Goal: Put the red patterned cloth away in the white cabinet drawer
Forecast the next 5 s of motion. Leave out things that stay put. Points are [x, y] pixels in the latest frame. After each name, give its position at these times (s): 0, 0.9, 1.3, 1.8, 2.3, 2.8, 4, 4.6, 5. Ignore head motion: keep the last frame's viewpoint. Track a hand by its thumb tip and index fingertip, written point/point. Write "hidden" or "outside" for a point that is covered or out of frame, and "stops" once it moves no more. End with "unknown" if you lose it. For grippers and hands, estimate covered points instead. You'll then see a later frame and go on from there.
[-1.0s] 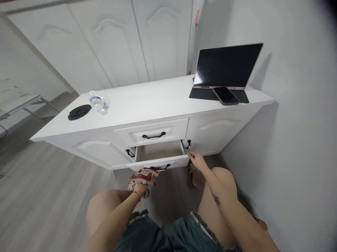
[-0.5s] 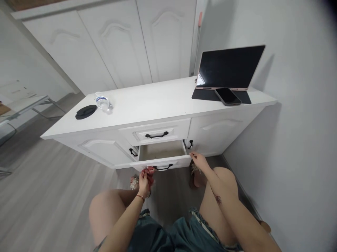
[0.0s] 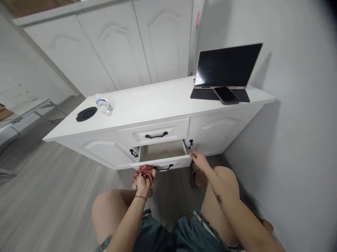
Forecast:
red patterned cloth: [146, 173] [157, 169] [161, 167] [139, 170] [141, 182] [154, 187] [158, 181] [163, 187] [161, 185]
white drawer with black handle: [162, 165] [162, 165] [162, 165] [162, 166] [162, 165] [163, 163] [160, 150] stops
right hand: [190, 153]/[189, 156] [189, 153]/[188, 156] [190, 154]/[189, 156] [189, 154]/[188, 155] [170, 169]/[169, 167] [166, 167]/[164, 168] [160, 162]/[159, 157] [166, 172]/[165, 169] [164, 173]/[164, 168]

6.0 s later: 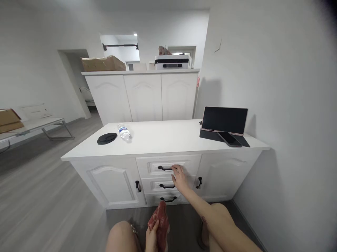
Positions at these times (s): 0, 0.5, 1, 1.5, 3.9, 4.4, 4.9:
red patterned cloth: [161, 223] [165, 225] [151, 218] [130, 207] [173, 164] [159, 164] [157, 168]
white drawer with black handle: [168, 167] [169, 170] [171, 183] [173, 198] [173, 212] [175, 212] [175, 213]
right hand: [174, 174]/[170, 167] [171, 180]/[171, 173] [172, 195]/[173, 187] [173, 213]/[175, 204] [185, 227]/[178, 218] stops

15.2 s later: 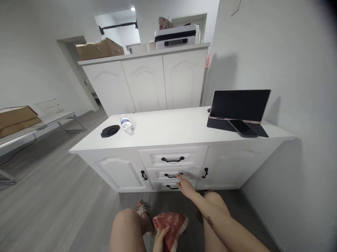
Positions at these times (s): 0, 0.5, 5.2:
red patterned cloth: [171, 228] [170, 232] [165, 178]
white drawer with black handle: [174, 174] [174, 174] [181, 214]
left hand: [167, 225]/[167, 220] [169, 229]/[167, 226] [162, 184]/[170, 180]
right hand: [179, 183]/[174, 176] [179, 184]/[175, 176] [182, 226]/[178, 224]

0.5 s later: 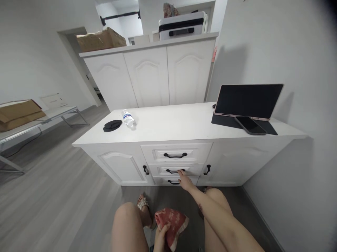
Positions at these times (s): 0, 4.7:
red patterned cloth: [171, 225] [166, 173]
white drawer with black handle: [175, 170] [182, 209]
left hand: [170, 223]/[168, 219] [163, 179]/[171, 175]
right hand: [180, 180]/[176, 171] [183, 220]/[179, 218]

